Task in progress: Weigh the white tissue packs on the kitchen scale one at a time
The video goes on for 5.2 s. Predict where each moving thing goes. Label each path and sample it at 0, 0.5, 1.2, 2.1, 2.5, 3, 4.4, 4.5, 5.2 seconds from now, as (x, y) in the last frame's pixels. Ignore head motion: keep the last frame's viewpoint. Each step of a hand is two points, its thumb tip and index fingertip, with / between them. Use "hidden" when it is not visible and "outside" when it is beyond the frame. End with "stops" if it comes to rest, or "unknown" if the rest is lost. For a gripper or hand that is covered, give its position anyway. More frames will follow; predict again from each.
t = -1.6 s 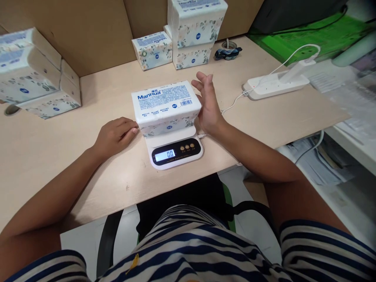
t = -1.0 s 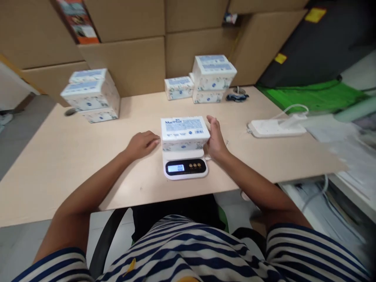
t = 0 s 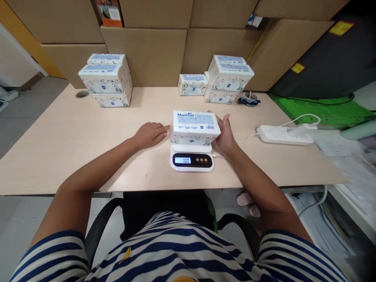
white tissue pack: (195, 128) (195, 130) (197, 129) (182, 131) (139, 137) (108, 120) (104, 108) (105, 110) (106, 112)
white tissue pack: (193, 85) (193, 85) (193, 85) (193, 85) (193, 85) (193, 85) (193, 85) (187, 87) (192, 92)
left hand: (165, 134)/(170, 128) (166, 142)/(169, 137) (167, 139)/(170, 135) (148, 124)/(146, 118) (137, 96)/(140, 95) (134, 108)/(132, 102) (132, 114)/(115, 99) (131, 117)/(115, 100) (131, 120)/(119, 104)
right hand: (228, 112)/(203, 112) (227, 113)/(206, 115) (230, 110)/(206, 113) (189, 144)/(192, 118) (146, 146)/(143, 122) (123, 127)/(116, 113) (154, 108)/(147, 101) (177, 94)/(173, 84) (179, 90)/(181, 84)

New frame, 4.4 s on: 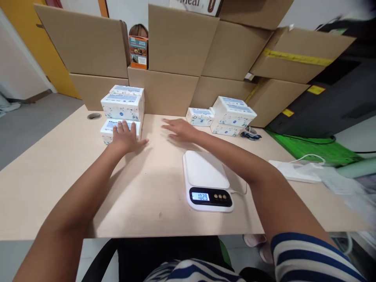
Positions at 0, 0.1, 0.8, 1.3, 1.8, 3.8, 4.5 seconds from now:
white tissue pack: (200, 117) (197, 117) (199, 121) (187, 132) (208, 162) (204, 156) (205, 156)
left hand: (147, 138)/(131, 123) (145, 141)/(131, 123) (144, 144)/(134, 127) (143, 137)/(135, 125) (175, 145)/(167, 127) (196, 175)/(196, 159) (195, 174)/(195, 161)
right hand: (170, 134)/(162, 127) (193, 123)/(188, 115) (190, 119)/(191, 114) (174, 141)/(173, 121) (201, 178)/(192, 143) (222, 182)/(232, 140) (222, 184)/(231, 139)

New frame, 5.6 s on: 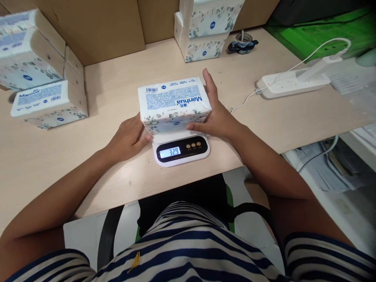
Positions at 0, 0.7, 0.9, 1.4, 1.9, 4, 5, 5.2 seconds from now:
white tissue pack: (174, 106) (175, 105) (175, 105) (175, 105) (176, 105) (176, 106) (149, 103) (79, 77)
left hand: (155, 136)/(160, 119) (153, 140)/(152, 110) (146, 133)/(151, 111) (148, 134)/(151, 113) (150, 134)/(151, 111) (147, 154)/(137, 100) (103, 102)/(128, 102) (99, 105)/(123, 105)
right hand: (188, 135)/(196, 67) (189, 136)/(200, 67) (188, 136)/(200, 66) (187, 137)/(194, 71) (186, 135)/(194, 71) (196, 138)/(201, 75) (149, 112)/(158, 75) (89, 100)/(97, 51)

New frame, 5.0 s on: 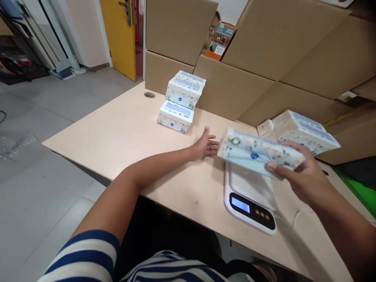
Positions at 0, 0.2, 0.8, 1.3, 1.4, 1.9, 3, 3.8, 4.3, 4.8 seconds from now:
white tissue pack: (258, 154) (230, 114) (183, 104) (182, 94) stops
white tissue pack: (308, 136) (308, 136) (308, 136) (308, 136) (308, 136) (308, 136) (319, 122) (272, 175) (268, 170) (274, 173)
left hand: (207, 127)/(217, 137) (202, 126)/(214, 136) (204, 130)/(216, 138) (202, 127)/(213, 137) (202, 125)/(212, 137) (219, 130)/(216, 137) (310, 142)/(313, 108) (271, 193)/(276, 155) (265, 186)/(269, 150) (273, 187)/(279, 154)
right hand: (262, 161)/(276, 143) (230, 128)/(248, 110) (188, 113)/(199, 99) (196, 121)/(213, 96) (213, 131)/(232, 103) (296, 172)/(300, 160) (307, 176)/(346, 172) (309, 198)/(310, 169) (272, 198)/(305, 173) (273, 191)/(297, 172)

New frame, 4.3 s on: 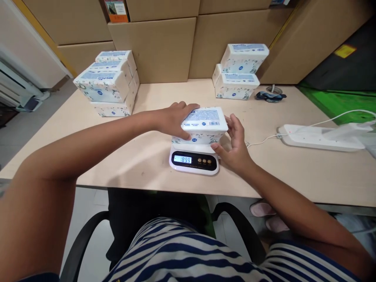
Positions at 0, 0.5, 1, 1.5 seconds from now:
white tissue pack: (201, 125) (207, 125) stops
left hand: (191, 142)/(199, 105) (194, 141)/(208, 106) (200, 140)/(214, 105) (196, 138)/(212, 107)
right hand: (208, 150)/(229, 115) (210, 143)/(224, 116) (212, 142)/(227, 121) (209, 148)/(228, 120)

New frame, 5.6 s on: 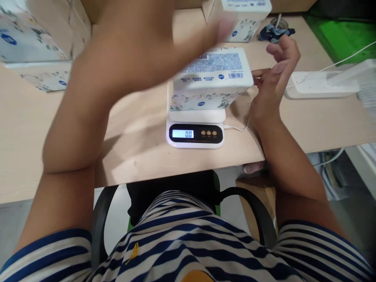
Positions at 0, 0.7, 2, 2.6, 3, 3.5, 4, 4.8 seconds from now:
white tissue pack: (209, 78) (204, 93) (156, 50) (109, 32) (105, 32) (103, 29) (101, 24) (84, 7)
left hand: (215, 37)/(220, 26) (180, 110)/(203, 57) (162, 68)/(176, 42) (141, 46)/(139, 40) (136, 23)/(135, 32) (128, 36)/(116, 12) (125, 33)/(114, 11) (129, 6)/outside
right hand: (281, 64)/(273, 43) (241, 83)/(266, 55) (221, 100)/(262, 48) (240, 83)/(294, 34) (250, 77)/(293, 36) (247, 85)/(269, 57) (238, 87)/(251, 65) (217, 68)/(233, 45)

